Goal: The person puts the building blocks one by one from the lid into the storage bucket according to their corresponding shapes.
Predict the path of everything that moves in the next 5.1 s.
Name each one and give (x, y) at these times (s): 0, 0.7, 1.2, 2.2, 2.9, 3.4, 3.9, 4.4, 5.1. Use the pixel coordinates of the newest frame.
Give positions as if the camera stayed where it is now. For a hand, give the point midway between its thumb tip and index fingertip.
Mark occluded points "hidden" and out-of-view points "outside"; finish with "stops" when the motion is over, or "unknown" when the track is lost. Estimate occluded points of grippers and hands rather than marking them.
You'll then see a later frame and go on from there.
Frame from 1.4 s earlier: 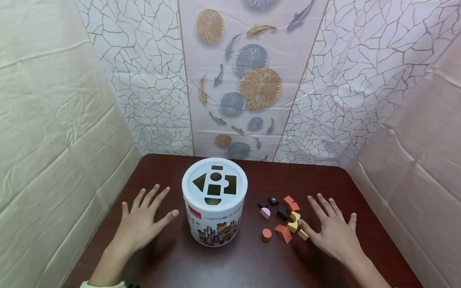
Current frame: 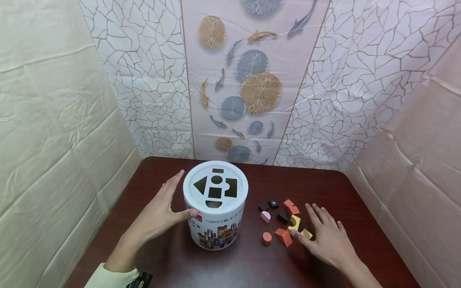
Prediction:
yellow cube block: (307, 234) (307, 234) (307, 234) (307, 234) (307, 233) (308, 226) (308, 219) (306, 213) (302, 205)
right hand: (302, 217) (299, 218) (298, 219) (304, 231) (307, 232) (308, 224) (308, 218) (307, 215) (304, 205)

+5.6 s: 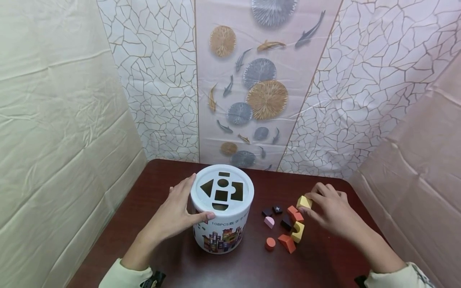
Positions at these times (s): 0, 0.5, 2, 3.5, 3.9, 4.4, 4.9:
yellow cube block: (304, 203) (298, 198) (267, 184) (242, 183) (236, 183) (226, 187) (224, 190)
right hand: (304, 204) (298, 200) (267, 188) (244, 187) (236, 187) (228, 191) (225, 193)

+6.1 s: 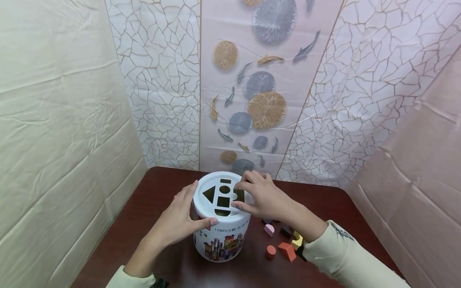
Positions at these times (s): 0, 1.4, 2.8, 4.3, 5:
right hand: (238, 198) (275, 205) (302, 227) (293, 247) (296, 245)

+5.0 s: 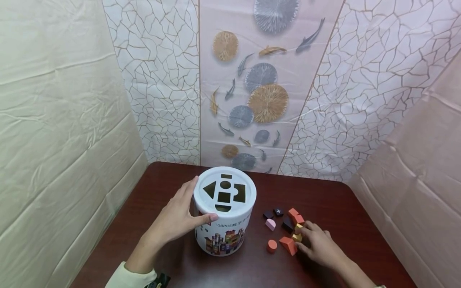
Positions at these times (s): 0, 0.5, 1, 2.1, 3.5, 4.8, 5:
yellow arch block: (298, 234) (300, 234) (299, 234) (299, 230) (295, 217) (287, 208) (284, 204)
right hand: (297, 240) (300, 237) (301, 239) (302, 234) (301, 218) (294, 207) (291, 203)

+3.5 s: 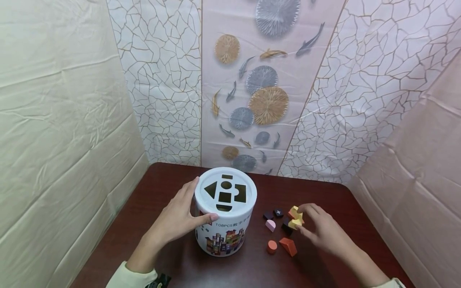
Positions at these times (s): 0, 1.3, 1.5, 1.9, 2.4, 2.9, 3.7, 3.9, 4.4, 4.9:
yellow arch block: (295, 218) (288, 208) (284, 204) (280, 200) (276, 196) (270, 192) (256, 187) (253, 187) (245, 188) (241, 190)
right hand: (301, 219) (294, 207) (291, 204) (285, 200) (282, 197) (276, 192) (261, 186) (258, 186) (250, 188) (246, 189)

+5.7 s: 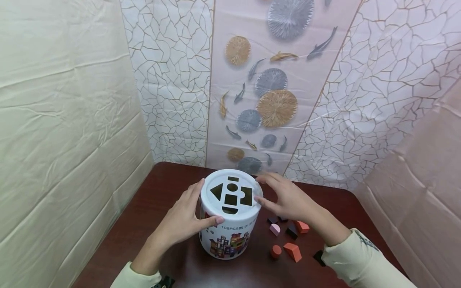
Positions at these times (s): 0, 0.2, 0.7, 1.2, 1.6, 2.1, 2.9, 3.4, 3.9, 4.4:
right hand: (260, 189) (268, 190) (286, 198) (298, 208) (303, 213) (308, 216) (306, 222) (304, 224) (307, 225) (307, 221)

